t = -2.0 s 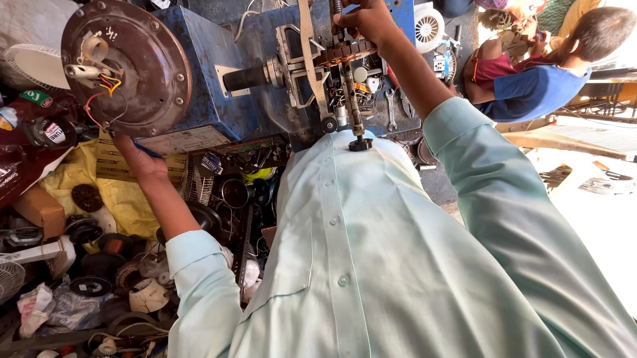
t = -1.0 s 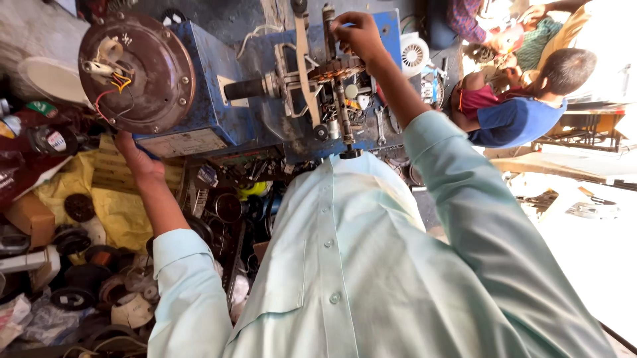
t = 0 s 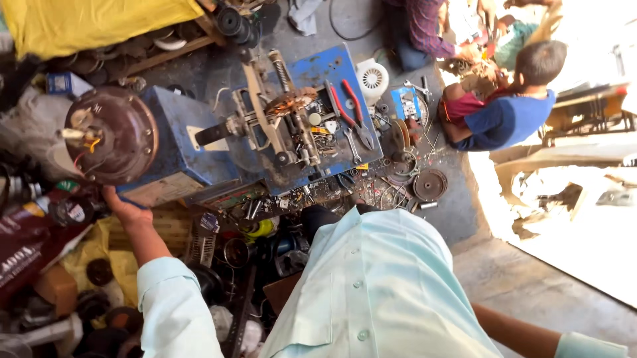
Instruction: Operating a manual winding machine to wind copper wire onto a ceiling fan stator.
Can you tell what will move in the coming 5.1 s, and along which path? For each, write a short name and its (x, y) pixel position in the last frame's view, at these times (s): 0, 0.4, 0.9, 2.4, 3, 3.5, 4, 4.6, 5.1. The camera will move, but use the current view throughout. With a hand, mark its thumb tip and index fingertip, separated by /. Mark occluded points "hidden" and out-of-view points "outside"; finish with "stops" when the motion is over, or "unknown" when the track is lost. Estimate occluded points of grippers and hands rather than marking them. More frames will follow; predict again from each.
left hand: (107, 182)/(114, 166) (100, 167)/(109, 155) (48, 182)/(52, 158) (100, 157)/(109, 145) (104, 158)/(110, 146) (74, 206)/(75, 182) (90, 181)/(98, 164) (89, 173)/(93, 154) (84, 168)/(89, 157)
right hand: (431, 238)/(431, 236) (436, 267)/(435, 264) (429, 286)/(428, 282) (453, 249)/(452, 246) (429, 226)/(428, 224) (407, 236)/(407, 234) (357, 150)/(360, 146) (353, 150)/(352, 148) (354, 146)/(354, 144)

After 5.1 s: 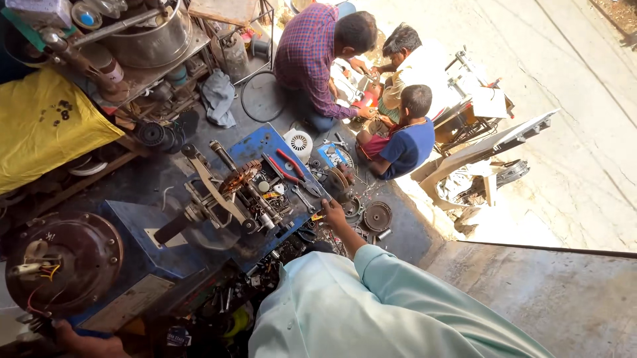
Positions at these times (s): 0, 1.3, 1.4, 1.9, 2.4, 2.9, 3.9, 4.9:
copper-wound fan stator on spindle: (240, 177) (237, 167) (240, 166) (252, 168) (257, 168) (254, 168) (247, 170) (258, 162)
left hand: (56, 326)/(56, 312) (80, 331)/(82, 308) (80, 329)/(80, 306) (81, 330)/(81, 306) (79, 332)/(80, 309) (80, 330)/(80, 308) (78, 329)/(79, 306) (75, 330)/(75, 308)
right hand: (323, 200)/(321, 198) (236, 173)/(232, 170) (236, 172)/(232, 169) (235, 172)/(233, 170) stops

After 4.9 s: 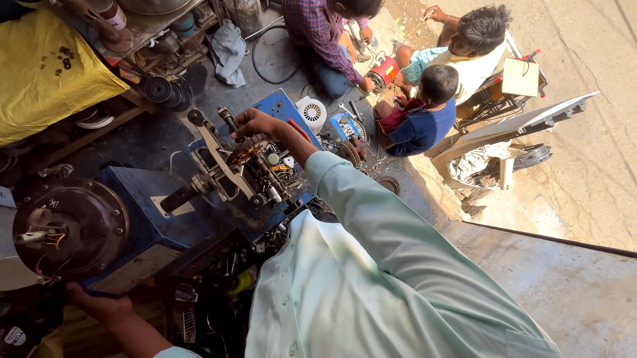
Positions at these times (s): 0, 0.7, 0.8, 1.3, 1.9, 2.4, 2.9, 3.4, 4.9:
copper-wound fan stator on spindle: (248, 150) (249, 150) (248, 151) (247, 151) (246, 149) (248, 150) (256, 147) (262, 152) (255, 153)
left hand: (67, 286)/(69, 264) (71, 285)/(71, 260) (70, 284)/(72, 259) (68, 283)/(72, 259) (69, 282)/(72, 258) (77, 280)/(80, 260) (89, 271)/(90, 262) (213, 207)/(213, 205) (282, 150)/(276, 133)
right hand: (232, 136)/(230, 134) (234, 137)/(231, 135) (234, 138)/(231, 135) (234, 137)/(231, 136) (233, 136)/(232, 135) (236, 136)/(237, 135) (280, 141)/(285, 126) (268, 167)/(276, 129) (274, 151)/(278, 140)

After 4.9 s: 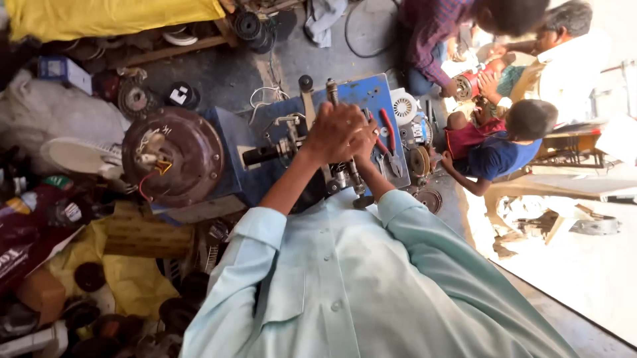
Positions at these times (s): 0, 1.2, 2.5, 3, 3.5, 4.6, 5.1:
copper-wound fan stator on spindle: (343, 127) (341, 137) (341, 137) (341, 137) (355, 123) (334, 86) (331, 71)
left hand: (370, 133)/(373, 114) (305, 211)/(304, 208) (303, 176)/(300, 165) (314, 167)/(312, 156) (313, 164)/(309, 152) (356, 140)/(353, 142) (359, 132)/(352, 139)
right hand: (346, 123)/(352, 114) (376, 217)/(375, 220) (402, 192)/(397, 198) (372, 151)/(385, 141) (349, 139)/(367, 117) (375, 120)/(377, 108) (365, 126)/(369, 108)

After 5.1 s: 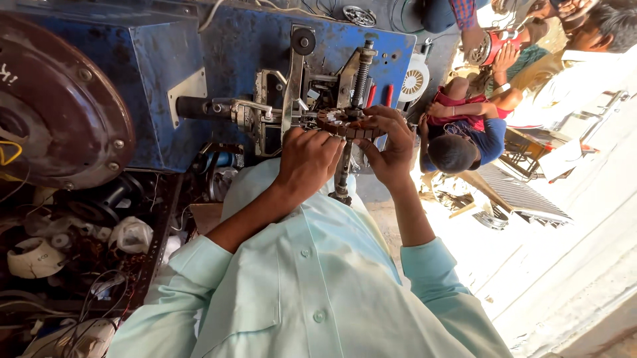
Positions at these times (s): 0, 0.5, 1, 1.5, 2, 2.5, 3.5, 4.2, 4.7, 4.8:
copper-wound fan stator on spindle: (350, 124) (346, 131) (346, 145) (361, 169) (343, 157) (342, 135) (320, 162) (329, 146) stops
small steel wrench: hidden hidden hidden hidden hidden hidden (354, 181) (354, 181) (359, 170) (358, 166)
metal winding flyer arm: (254, 112) (254, 112) (254, 112) (254, 112) (254, 112) (254, 112) hidden (270, 117) stops
left hand: (344, 145)/(332, 152) (329, 146)/(337, 138) (320, 154)/(319, 150) (335, 97)/(327, 103) (331, 79)/(328, 87) (327, 75)/(368, 58) (345, 99)/(359, 93) (274, 137)/(272, 130) (268, 131)/(265, 129) (267, 131)/(265, 128)
right hand: (353, 140)/(366, 119) (352, 139)/(356, 118) (345, 148)/(345, 135) (341, 160)/(350, 142) (376, 136)/(373, 128) (354, 112)/(361, 111) (332, 158)/(322, 134) (390, 95)/(384, 92) (359, 179)/(364, 170) (358, 173)/(363, 169)

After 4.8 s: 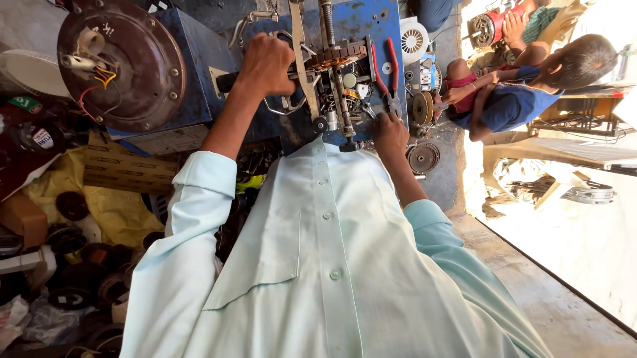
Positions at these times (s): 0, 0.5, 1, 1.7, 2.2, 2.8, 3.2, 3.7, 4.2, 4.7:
copper-wound fan stator on spindle: (336, 57) (336, 57) (336, 57) (336, 57) (336, 57) (336, 57) (336, 57) (336, 57) (336, 57) (310, 61)
small steel wrench: (371, 113) (397, 113) hidden hidden hidden hidden hidden (340, 127) (353, 119) (353, 119)
metal winding flyer arm: (283, 75) (288, 69) (305, 76) hidden hidden (311, 77) (269, 69) (253, 79) stops
left hand: (278, 77)/(275, 72) (286, 68)/(279, 64) (301, 78)/(297, 67) (322, 65)/(319, 42) unknown
right hand: (375, 124)/(379, 120) (397, 123)/(395, 124) (289, 123)/(298, 128) (285, 104)/(292, 111) (303, 108)/(308, 109) (284, 124)/(286, 125) (314, 169)/(315, 169) (343, 138)/(351, 136) outside/(336, 4) (296, 25)/(298, 32)

